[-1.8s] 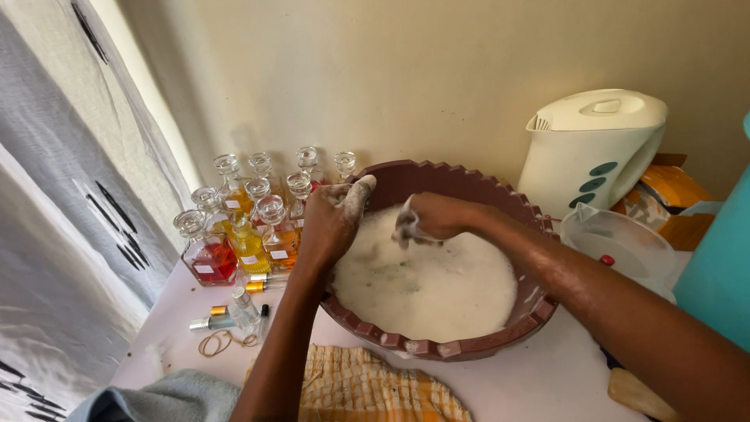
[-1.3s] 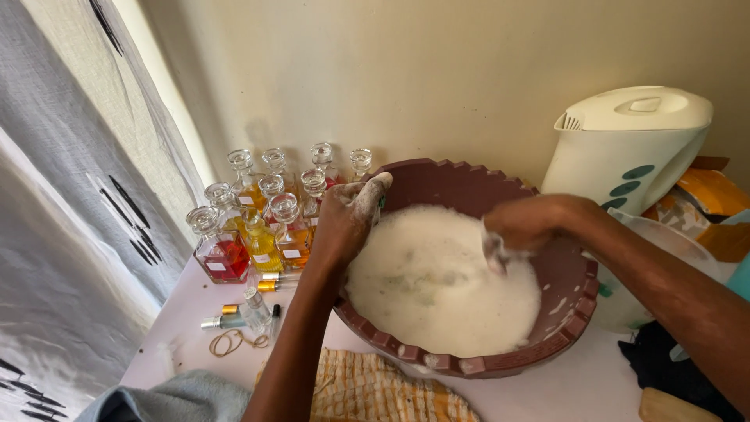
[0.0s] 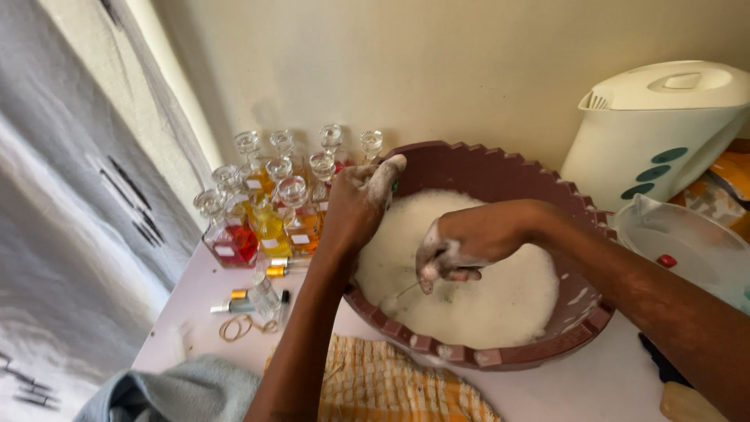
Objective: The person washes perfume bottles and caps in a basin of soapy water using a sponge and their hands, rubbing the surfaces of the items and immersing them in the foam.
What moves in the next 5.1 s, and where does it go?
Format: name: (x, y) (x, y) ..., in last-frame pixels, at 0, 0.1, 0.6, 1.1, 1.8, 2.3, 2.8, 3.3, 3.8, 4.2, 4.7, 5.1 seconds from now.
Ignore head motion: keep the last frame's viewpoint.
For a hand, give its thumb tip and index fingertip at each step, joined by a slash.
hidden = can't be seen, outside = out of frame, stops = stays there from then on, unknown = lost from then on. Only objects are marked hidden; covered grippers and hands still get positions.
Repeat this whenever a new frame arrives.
small wire bottle brush with white tip: (410, 288) (427, 238) (442, 233) (427, 237) (456, 180) (456, 180) (460, 152) (443, 174) (483, 169) (476, 183) (497, 173) (465, 165)
small green perfume bottle: (394, 186) (395, 192) (394, 192) (392, 196) (402, 181) (402, 175) (402, 170) hidden hidden hidden hidden (386, 168)
left hand: (401, 171)/(402, 197) (403, 174)/(404, 198) (404, 175)/(402, 199) (401, 176)/(400, 201) (403, 150)/(396, 195) (412, 156)/(389, 194) (392, 136)/(380, 184) (409, 142)/(411, 200) (420, 156)/(413, 195) (417, 158)/(406, 192) (443, 142)/(454, 202) (413, 149)/(403, 190)
right hand: (431, 276)/(427, 295) (443, 226)/(429, 247) (466, 221)/(452, 228) (451, 231)/(439, 244) (480, 176)/(480, 192) (474, 165)/(473, 185) (490, 142)/(484, 156) (453, 170)/(456, 171) (443, 180)/(445, 153) (429, 184)/(434, 177) (453, 170)/(466, 178) (433, 193)/(430, 153)

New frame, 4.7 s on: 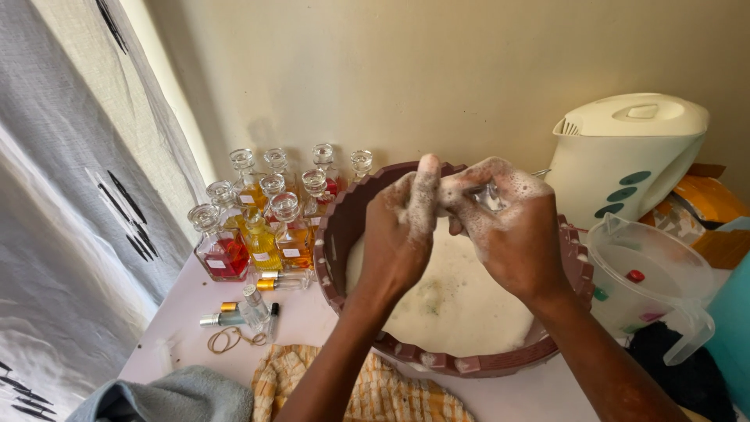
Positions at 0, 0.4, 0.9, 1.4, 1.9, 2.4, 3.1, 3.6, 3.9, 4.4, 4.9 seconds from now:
small wire bottle brush with white tip: (483, 191) (453, 183) (420, 195) (442, 203) (425, 204) (426, 196) (438, 207) (428, 202) (438, 211) (429, 200) (437, 210)
left hand: (431, 162)/(442, 218) (403, 168)/(394, 207) (405, 169)/(398, 217) (419, 201)/(419, 220) (415, 202)/(414, 217) (411, 189)/(424, 221) (416, 178)/(398, 230) (413, 175)/(395, 219) (423, 185)/(421, 233) (411, 174)/(397, 222) (410, 178)/(402, 212)
right hand: (441, 188)/(454, 196) (423, 209)/(419, 172) (429, 203)/(424, 187) (425, 206)/(435, 189) (426, 204)/(429, 217) (435, 206)/(428, 195) (437, 220)/(436, 215) (431, 200)/(441, 212) (431, 218)/(443, 231) (429, 206)/(434, 204) (428, 212)/(433, 194)

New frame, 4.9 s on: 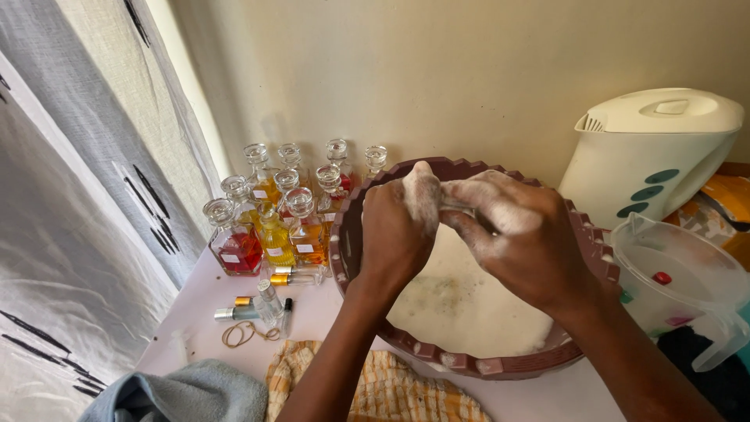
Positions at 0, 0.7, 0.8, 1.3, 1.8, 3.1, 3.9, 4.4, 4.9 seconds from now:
small wire bottle brush with white tip: (452, 207) (458, 211) (448, 206) (445, 195) (450, 207) (452, 192) (468, 195) (453, 194) (452, 199)
left hand: (424, 174)/(415, 209) (439, 182)/(416, 229) (431, 176)/(421, 227) (423, 183)/(412, 206) (445, 179)/(437, 223) (434, 181)/(411, 207) (463, 174)/(435, 215) (437, 183)/(432, 206) (445, 180)/(423, 211)
right hand: (443, 210)/(448, 190) (452, 215)/(450, 221) (443, 214)/(446, 215) (449, 186)/(457, 203) (450, 213)/(440, 223) (464, 188)/(459, 196) (466, 206)/(465, 210) (459, 202)/(457, 201) (460, 199)/(466, 209)

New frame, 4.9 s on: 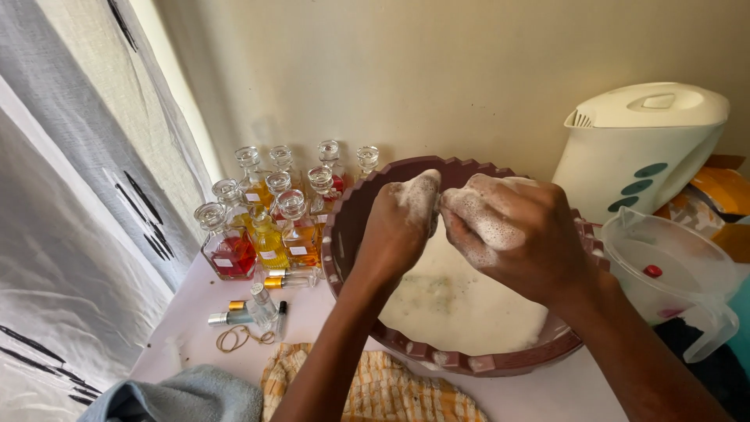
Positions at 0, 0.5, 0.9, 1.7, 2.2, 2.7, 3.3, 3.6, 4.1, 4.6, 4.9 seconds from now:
small wire bottle brush with white tip: (442, 199) (447, 197) (435, 198) (439, 199) (426, 216) (447, 184) (441, 193) (437, 197) (437, 194) (448, 190) (485, 203)
small green perfume bottle: hidden hidden hidden hidden hidden (406, 199) (420, 197) (427, 200) (418, 199) (402, 198) (400, 189)
left hand: (435, 180)/(414, 212) (434, 176)/(413, 215) (428, 173)/(407, 213) (400, 184)/(379, 208) (399, 186)/(389, 206) (406, 177)/(381, 201) (430, 166)/(417, 215) (426, 173)/(404, 213) (422, 170)/(396, 205) (398, 165)/(380, 204) (399, 148)/(374, 199)
right hand: (450, 199)/(456, 209) (445, 204)/(441, 200) (441, 208)/(441, 195) (458, 211)/(458, 198) (424, 245)/(466, 259) (469, 178)/(471, 202) (456, 199)/(445, 178) (447, 202)/(441, 186) (456, 201)/(447, 186) (466, 202)/(462, 184) (494, 200)/(495, 201)

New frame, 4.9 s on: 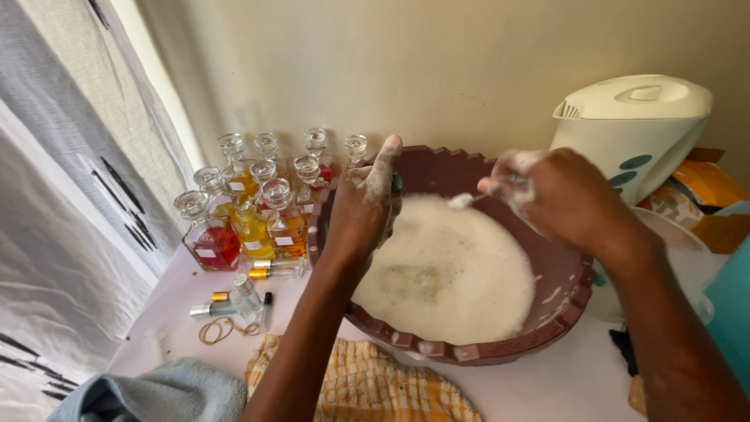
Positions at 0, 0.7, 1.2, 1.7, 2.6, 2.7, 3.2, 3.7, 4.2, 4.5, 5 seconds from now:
small wire bottle brush with white tip: (480, 196) (495, 269) (468, 279) (488, 272) (427, 320) (419, 304) (418, 303) (413, 285) (418, 311) (427, 292) (435, 291)
left hand: (396, 139)/(369, 191) (426, 159)/(379, 208) (413, 154)/(379, 203) (402, 157)/(400, 209) (408, 157)/(394, 208) (408, 155)/(394, 204) stops
right hand: (490, 193)/(490, 194) (502, 270)/(496, 266) (476, 267)/(470, 275) (503, 271)/(496, 263) (442, 311)/(439, 318) (452, 305)/(432, 305) (460, 308)/(442, 311) (448, 291)/(428, 289) (461, 316)/(432, 320) (457, 282)/(439, 269) (466, 289)/(451, 282)

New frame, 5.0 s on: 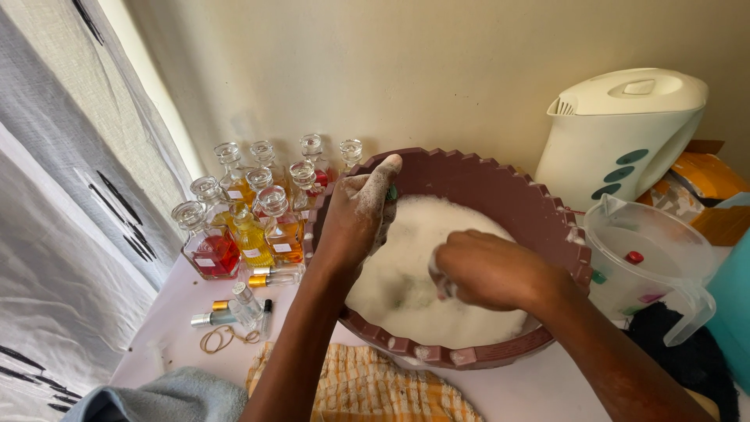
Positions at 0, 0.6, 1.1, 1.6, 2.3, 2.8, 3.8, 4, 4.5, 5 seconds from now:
small wire bottle brush with white tip: (434, 291) (425, 285) (411, 283) (431, 204) (446, 195) (446, 198) (423, 195) (424, 204) (433, 195) (426, 200)
small green perfume bottle: (391, 193) (391, 191) (392, 191) (375, 180) hidden hidden hidden hidden hidden hidden
left hand: (403, 158)/(381, 207) (399, 154)/(384, 205) (400, 156)/(387, 206) (377, 151)/(372, 199) (394, 170)/(374, 210) (398, 193)/(395, 207) (395, 203)/(394, 218) (399, 185)/(392, 219) (416, 172)/(394, 208) (408, 204)/(387, 221)
right hand: (465, 289)/(450, 281) (459, 288)/(448, 288) (443, 284)/(435, 285) (479, 214)/(458, 206) (487, 184)/(480, 195) (476, 185)/(470, 205) (428, 200)/(435, 212) (439, 204)/(445, 221) (429, 208)/(435, 199) (437, 206)/(455, 208)

